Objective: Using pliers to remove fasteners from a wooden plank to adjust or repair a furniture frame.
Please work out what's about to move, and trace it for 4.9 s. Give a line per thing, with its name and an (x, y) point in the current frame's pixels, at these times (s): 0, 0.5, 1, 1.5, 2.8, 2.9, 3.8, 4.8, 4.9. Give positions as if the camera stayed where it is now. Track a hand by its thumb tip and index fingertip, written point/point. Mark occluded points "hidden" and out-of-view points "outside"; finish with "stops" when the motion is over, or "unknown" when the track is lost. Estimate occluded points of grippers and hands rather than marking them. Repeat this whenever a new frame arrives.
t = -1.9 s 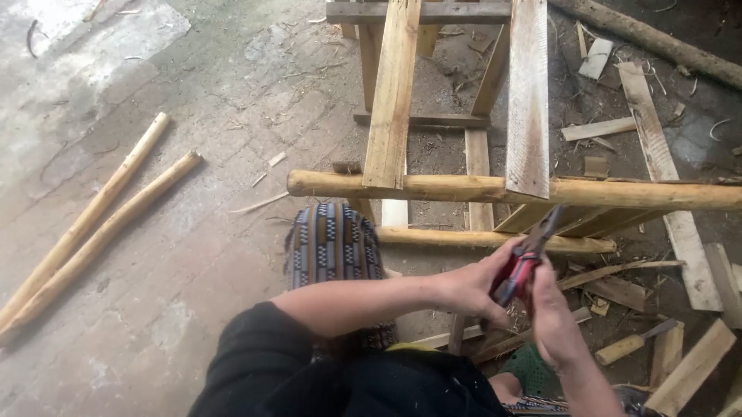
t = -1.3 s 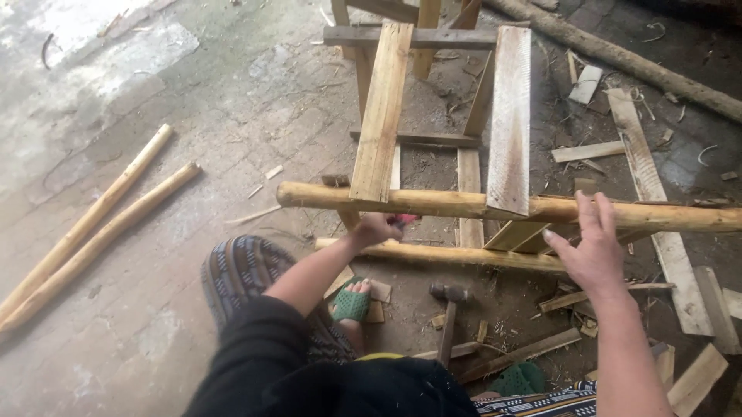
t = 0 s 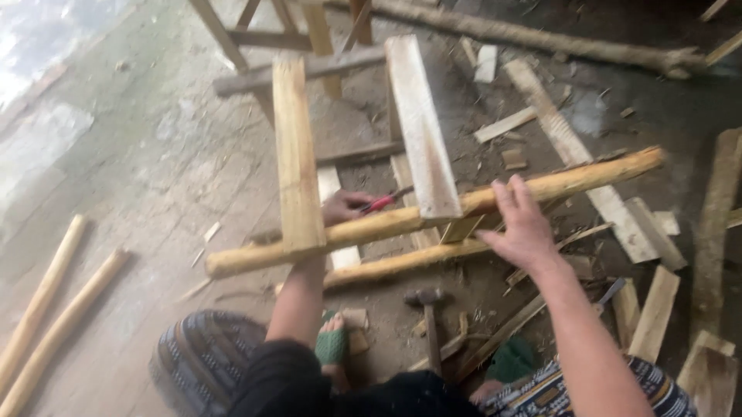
red and black pliers: (380, 203) (396, 273) (544, 253) (583, 159) (482, 169) (471, 172) (475, 176) stops
left hand: (369, 223)/(379, 201) (401, 282)/(400, 265) (505, 319)/(499, 239) (420, 243)/(397, 205) (388, 237)/(356, 231) stops
right hand: (475, 237)/(490, 180) (479, 242)/(496, 184) (503, 296)/(492, 284) (579, 188)/(579, 182) (503, 157)/(491, 161) (492, 169)/(473, 171) (487, 167)/(470, 171) (494, 183)/(456, 174) (498, 177)/(473, 172)

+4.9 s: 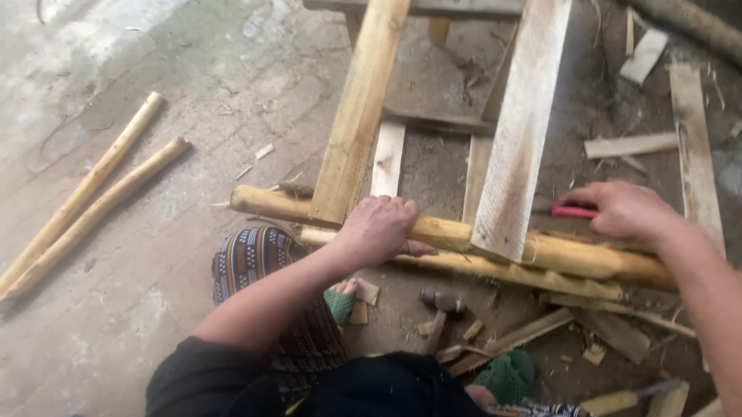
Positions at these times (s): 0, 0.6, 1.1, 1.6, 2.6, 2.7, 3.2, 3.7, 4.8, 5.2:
red and black pliers: (568, 210) (573, 199) (649, 327) (598, 346) (524, 337) (525, 337) (525, 333) (518, 324) (511, 332) (512, 331)
left hand: (432, 245)/(397, 223) (431, 245)/(395, 223) (463, 260)/(491, 211) (479, 285)/(487, 243) (490, 375)/(507, 349) (498, 365)/(504, 364) (505, 334)/(498, 359) (473, 305)/(469, 276) (512, 311)/(520, 337) (508, 300)/(536, 335)
right hand: (591, 225)/(561, 202) (599, 217)/(559, 194) (655, 355)/(642, 324) (590, 381)/(588, 333) (534, 352)/(519, 325) (534, 350)/(516, 325) (510, 375)/(522, 322) (500, 371)/(516, 317) (518, 352)/(506, 328) (520, 355)/(511, 322)

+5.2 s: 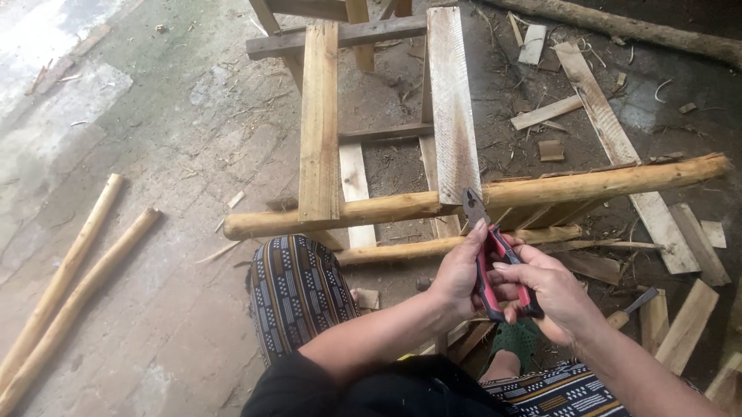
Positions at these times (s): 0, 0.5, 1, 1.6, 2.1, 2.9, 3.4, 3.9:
red and black pliers: (492, 249) (490, 245) (486, 244) (495, 259) (510, 240) (496, 255) (489, 252) (487, 248)
left hand: (480, 223)/(509, 243) (480, 219)/(497, 239) (467, 211)/(496, 230) (508, 242)/(514, 252) (521, 231)/(526, 240) (476, 268)/(480, 268) (472, 258)/(479, 265) (475, 248)/(479, 263)
right hand: (503, 265)/(490, 247) (501, 269)/(505, 255) (552, 214)/(572, 193) (531, 227)/(536, 207) (516, 309)/(531, 272) (515, 280)/(503, 269) (507, 272)/(495, 260) (498, 263)/(494, 258)

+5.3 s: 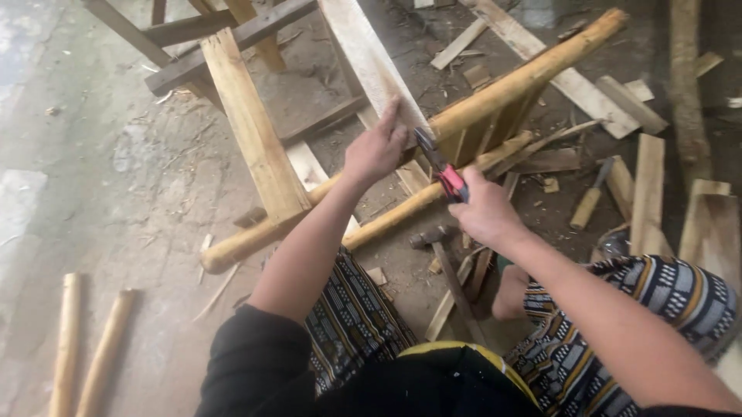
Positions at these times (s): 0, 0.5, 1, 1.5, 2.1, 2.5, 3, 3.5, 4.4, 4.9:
red and black pliers: (444, 170) (540, 244) (543, 232) (531, 163) (480, 136) (477, 130) (470, 131) (481, 143) (448, 181) (476, 174)
left hand: (410, 127)/(403, 98) (406, 105)/(376, 85) (400, 126)/(377, 102) (410, 153)/(390, 93) (406, 160)/(385, 95) (408, 159)/(388, 97) (419, 158)/(418, 118) (415, 158)/(373, 110) (442, 146)/(447, 166) (475, 163)/(465, 157)
right hand: (449, 209)/(456, 194) (533, 274)/(540, 260) (538, 262)/(539, 246) (539, 208)/(524, 175) (518, 165)/(497, 137) (520, 199)/(499, 131) (512, 123)/(515, 126) (516, 159)/(501, 143) (456, 236)/(461, 215) (489, 221)/(480, 192)

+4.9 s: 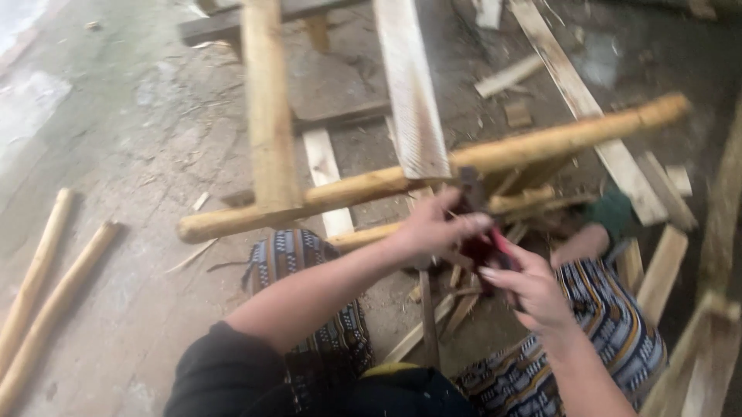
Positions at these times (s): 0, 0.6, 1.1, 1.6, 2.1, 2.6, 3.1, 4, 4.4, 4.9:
red and black pliers: (485, 229) (460, 233) (462, 234) (458, 234) (454, 231) stops
left hand: (487, 222)/(480, 209) (453, 228)/(455, 228) (453, 221)/(455, 228) (454, 218)/(454, 226) (448, 188)/(466, 194) (446, 183)/(451, 203) (452, 191)/(456, 209) (465, 234)/(455, 231) (454, 216)/(455, 227) (449, 208)/(453, 231)
right hand: (482, 278)/(483, 246) (498, 240)/(481, 247) (499, 241)/(474, 235) (489, 242)/(472, 244) (479, 239)/(469, 253) (469, 240)/(460, 253) (448, 263)/(451, 255) (476, 259)/(457, 237) (475, 251)/(454, 232) (474, 249)/(454, 233)

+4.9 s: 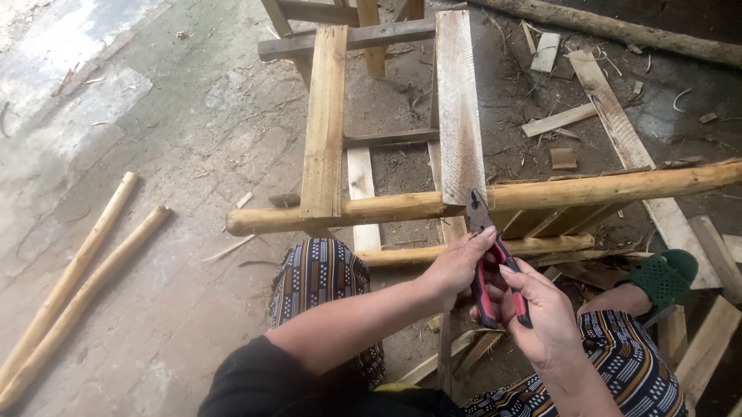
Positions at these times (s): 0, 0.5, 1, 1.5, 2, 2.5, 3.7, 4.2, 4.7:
red and black pliers: (490, 253) (491, 254) (492, 253) (507, 249) (516, 257) (524, 276) (550, 197) (527, 176) (542, 184)
left hand: (490, 229)/(491, 252) (489, 232)/(493, 267) (493, 236)/(492, 268) (467, 208)/(465, 167) (463, 207)/(451, 182) (526, 262)/(526, 263) (465, 179)/(452, 173) (462, 181)/(455, 165) (459, 181)/(447, 168)
right hand: (510, 273)/(491, 255) (520, 267)/(481, 257) (521, 264)/(484, 258) (521, 262)/(481, 256) (521, 298)/(515, 260) (546, 323)/(534, 309) (596, 201)/(613, 199) (578, 166)/(577, 152) (574, 181)/(607, 174)

